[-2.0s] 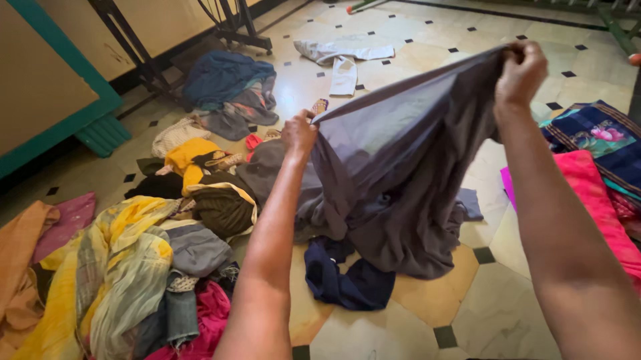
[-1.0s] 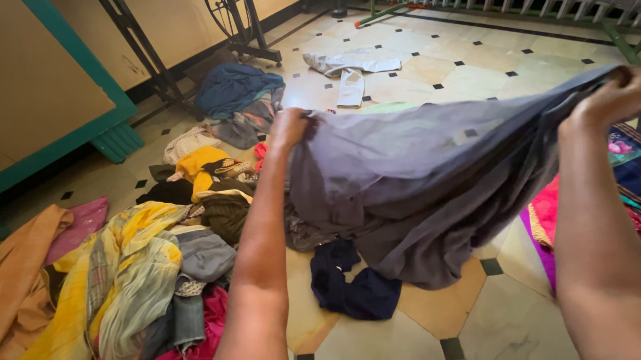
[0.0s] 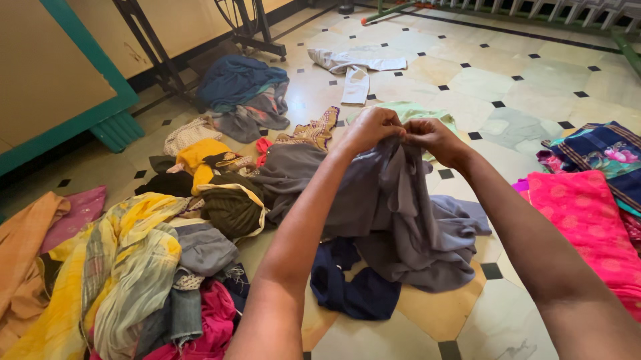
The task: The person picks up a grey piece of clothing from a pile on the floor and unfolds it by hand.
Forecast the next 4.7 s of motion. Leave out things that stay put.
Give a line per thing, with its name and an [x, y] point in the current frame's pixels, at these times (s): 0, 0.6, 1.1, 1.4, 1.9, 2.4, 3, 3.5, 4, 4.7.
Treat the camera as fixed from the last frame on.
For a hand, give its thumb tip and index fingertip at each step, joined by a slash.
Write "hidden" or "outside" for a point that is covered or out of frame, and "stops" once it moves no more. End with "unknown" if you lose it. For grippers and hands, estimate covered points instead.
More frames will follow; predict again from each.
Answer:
grey embroidered cloth: [386, 205] [404, 198] [433, 193] [427, 199] [396, 176] [403, 195] [402, 195] [401, 200] [396, 198] [396, 189]
left hand: [402, 132]/[396, 129] [350, 159]/[335, 164] [366, 163]/[363, 156] [328, 67]/[326, 52] [273, 141]/[256, 138] [385, 161]/[379, 157] [346, 150]/[345, 144] [367, 167]/[361, 142] [344, 142]/[352, 130] [326, 150]/[322, 133]
right hand: [402, 136]/[398, 138] [463, 99]/[459, 95] [575, 41]/[574, 38] [522, 85]/[519, 80] [503, 93]/[500, 88] [447, 86]/[441, 84] [448, 78]/[441, 77] [418, 89]/[411, 87] [428, 89]/[423, 87] [450, 88]/[444, 84]

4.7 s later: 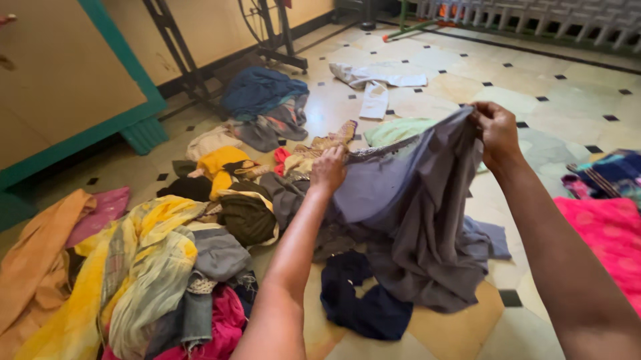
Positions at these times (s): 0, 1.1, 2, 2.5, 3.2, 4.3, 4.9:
grey embroidered cloth: [416, 210] [417, 226] [409, 213] [423, 223] [416, 231] [412, 241] [410, 242]
left hand: [347, 166]/[343, 150] [322, 184]/[320, 180] [305, 178]/[301, 174] [310, 189]/[312, 184] [360, 227]/[355, 215] [371, 176]/[364, 176] [387, 181]/[381, 178]
right hand: [475, 112]/[469, 107] [436, 161]/[436, 156] [447, 146]/[443, 143] [463, 142]/[460, 138] [441, 131]/[438, 128] [398, 176]/[392, 172] [392, 184]/[386, 177]

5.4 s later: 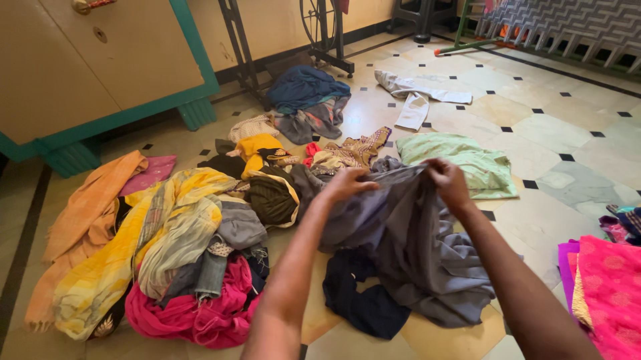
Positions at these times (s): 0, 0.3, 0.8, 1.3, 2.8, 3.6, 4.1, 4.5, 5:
grey embroidered cloth: [411, 230] [422, 229] [420, 234] [420, 230] [417, 239] [416, 237] [433, 227] [436, 232] [420, 238]
left hand: [377, 188]/[366, 183] [333, 211]/[327, 198] [385, 210]/[384, 190] [360, 239]/[357, 221] [402, 176]/[399, 173] [399, 187]/[390, 178] [364, 221]/[356, 209] [374, 186]/[363, 187] [419, 167]/[409, 169]
right hand: [428, 169]/[422, 166] [467, 160]/[463, 156] [440, 155]/[435, 153] [461, 155]/[455, 152] [410, 184]/[407, 178] [423, 178]/[418, 174] [505, 147]/[501, 143] [517, 151]/[514, 145] [431, 171]/[426, 169]

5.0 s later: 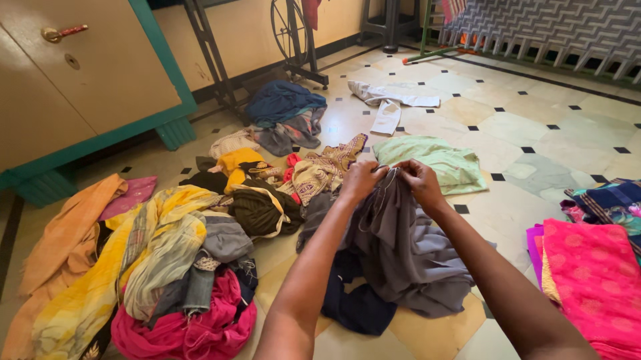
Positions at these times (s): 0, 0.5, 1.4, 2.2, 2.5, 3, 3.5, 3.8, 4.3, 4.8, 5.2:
grey embroidered cloth: [396, 235] [395, 237] [411, 215] [416, 224] [404, 227] [401, 233] [399, 235] [395, 229] [351, 203] [352, 226] [356, 229]
left hand: [388, 168]/[380, 170] [398, 170]/[387, 166] [381, 230]/[366, 205] [317, 193]/[321, 182] [358, 152]/[355, 151] [393, 164]/[388, 162] [386, 188]/[381, 174] [413, 214]/[405, 214] [363, 200]/[351, 196] [347, 206]/[354, 196] [355, 193]/[353, 189]
right hand: [399, 171]/[394, 169] [403, 169]/[400, 167] [473, 112]/[471, 109] [519, 143]/[517, 141] [438, 164]/[432, 159] [399, 170]/[398, 166] [433, 173]/[424, 168] [462, 186]/[458, 182] [362, 134]/[367, 123] [359, 170]/[357, 170] [367, 180]/[365, 180]

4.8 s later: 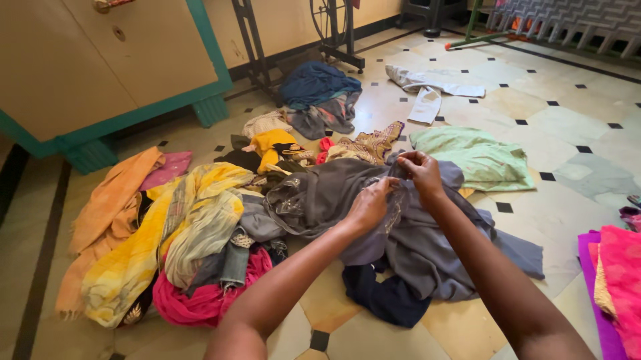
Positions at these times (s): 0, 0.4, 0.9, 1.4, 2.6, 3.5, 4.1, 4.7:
grey embroidered cloth: [391, 215] [395, 219] [398, 219] [396, 220] [397, 210] [420, 212] [417, 188] [420, 212]
left hand: [388, 195]/[396, 184] [399, 182]/[397, 177] [410, 179]/[403, 174] [405, 179]/[401, 178] [430, 253]/[422, 241] [416, 215]/[416, 211] [324, 121]/[323, 110] [428, 187]/[423, 174]
right hand: [402, 158]/[400, 157] [410, 169]/[407, 169] [412, 172]/[406, 174] [408, 182]/[406, 181] [463, 158]/[461, 155] [514, 125]/[516, 112] [592, 83]/[603, 76] [520, 97]/[521, 92]

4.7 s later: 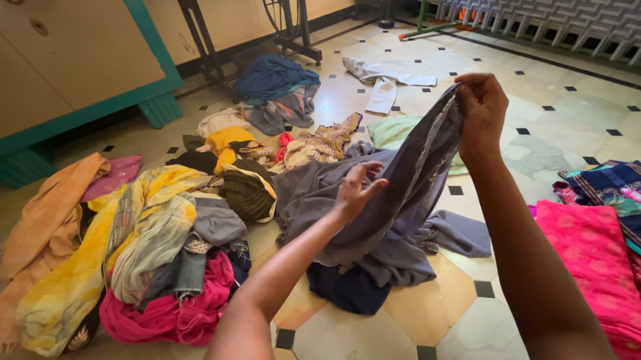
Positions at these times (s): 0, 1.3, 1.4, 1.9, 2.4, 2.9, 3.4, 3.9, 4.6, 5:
grey embroidered cloth: [376, 205] [389, 207] [390, 206] [391, 189] [373, 157] [383, 197] [378, 201] [364, 203] [368, 205] [367, 212]
left hand: [383, 180]/[378, 167] [373, 235]/[376, 228] [380, 241]/[371, 222] [314, 181]/[314, 180] [282, 79]/[277, 87] [312, 165]/[309, 161] [298, 174]/[296, 171] [288, 173]/[287, 172] [306, 153]/[308, 147] [389, 172]/[383, 156]
right hand: [459, 88]/[460, 82] [501, 74]/[504, 73] [499, 75]/[500, 72] [513, 76]/[513, 76] [543, 84]/[545, 80] [504, 125]/[505, 121] [477, 136]/[476, 131] [440, 133]/[437, 132] [438, 134]/[435, 133] [406, 136]/[404, 136]

